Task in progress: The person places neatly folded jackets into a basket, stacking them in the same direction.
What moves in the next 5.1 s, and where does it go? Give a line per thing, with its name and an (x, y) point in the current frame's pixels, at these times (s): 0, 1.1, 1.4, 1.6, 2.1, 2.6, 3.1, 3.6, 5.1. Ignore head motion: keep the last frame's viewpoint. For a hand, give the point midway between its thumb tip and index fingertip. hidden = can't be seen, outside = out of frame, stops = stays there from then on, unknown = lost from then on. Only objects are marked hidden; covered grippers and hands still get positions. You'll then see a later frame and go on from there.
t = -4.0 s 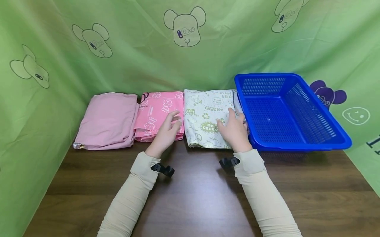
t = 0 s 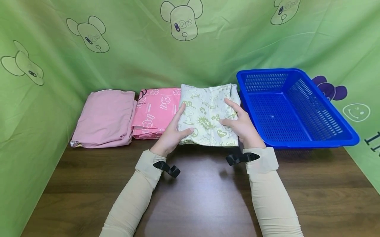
folded white jacket with green print: (209, 115) (214, 108) (218, 106) (221, 105) (237, 100) (258, 95) (278, 94) (293, 101) (288, 112)
left hand: (199, 115) (200, 111) (204, 111) (206, 111) (221, 105) (239, 101) (260, 99) (279, 105) (292, 130)
right hand: (233, 108) (242, 101) (248, 99) (251, 98) (271, 94) (294, 89) (316, 89) (332, 94) (326, 99)

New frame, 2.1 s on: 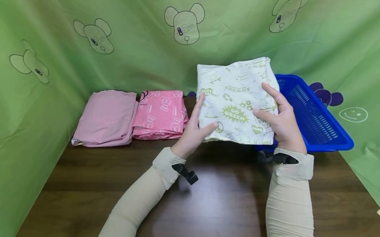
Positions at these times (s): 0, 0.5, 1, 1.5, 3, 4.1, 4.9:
folded white jacket with green print: (236, 102) (256, 98) (276, 98) (290, 105) (285, 116) stops
left hand: (220, 107) (238, 104) (258, 102) (276, 108) (288, 133) (248, 120) (208, 108)
right hand: (269, 97) (291, 93) (311, 94) (327, 99) (322, 104) (295, 98) (263, 95)

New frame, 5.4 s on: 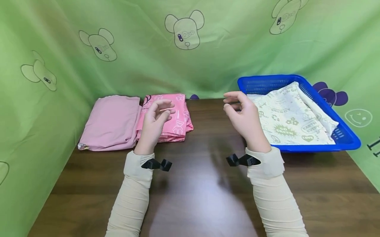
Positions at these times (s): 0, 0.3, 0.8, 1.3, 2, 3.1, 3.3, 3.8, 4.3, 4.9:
folded bright pink jacket with white print: (164, 117) (164, 117) (164, 117) (164, 117) (165, 116) (169, 121) (171, 122) (175, 123) stops
left hand: (180, 106) (174, 105) (162, 104) (154, 111) (152, 115) (163, 119) (165, 119) (168, 121) (170, 121) (171, 121)
right hand: (235, 100) (222, 101) (213, 107) (205, 115) (199, 117) (196, 122) stops

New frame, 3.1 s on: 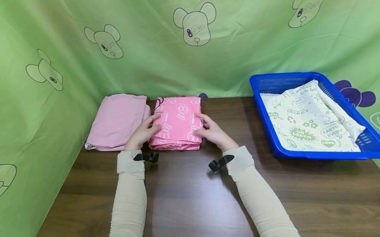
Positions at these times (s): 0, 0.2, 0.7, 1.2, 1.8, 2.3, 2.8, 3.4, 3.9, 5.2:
folded bright pink jacket with white print: (176, 122) (179, 123) (182, 124) (183, 126) (184, 126) (185, 125) (187, 122) (190, 115) (193, 111) (226, 107)
left hand: (171, 120) (172, 120) (175, 121) (178, 121) (179, 122) (180, 121) (181, 118) (182, 113) (184, 111) (211, 116)
right hand: (205, 123) (205, 124) (208, 123) (206, 124) (207, 124) (208, 125) (211, 122) (214, 115) (218, 110) (253, 102)

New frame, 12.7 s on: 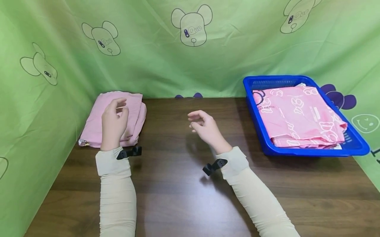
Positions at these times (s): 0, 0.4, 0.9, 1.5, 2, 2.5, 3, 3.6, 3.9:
folded plain pale pink jacket: (114, 119) (114, 119) (114, 119) (114, 119) (118, 119) (123, 119) (133, 122) (145, 124) (152, 125)
left hand: (134, 103) (119, 109) (110, 117) (102, 124) (104, 129) (106, 129) (118, 124) (135, 122) (142, 121)
right hand: (200, 119) (186, 121) (169, 127) (156, 128) (152, 129) (158, 126) (164, 121) (173, 123) (176, 126)

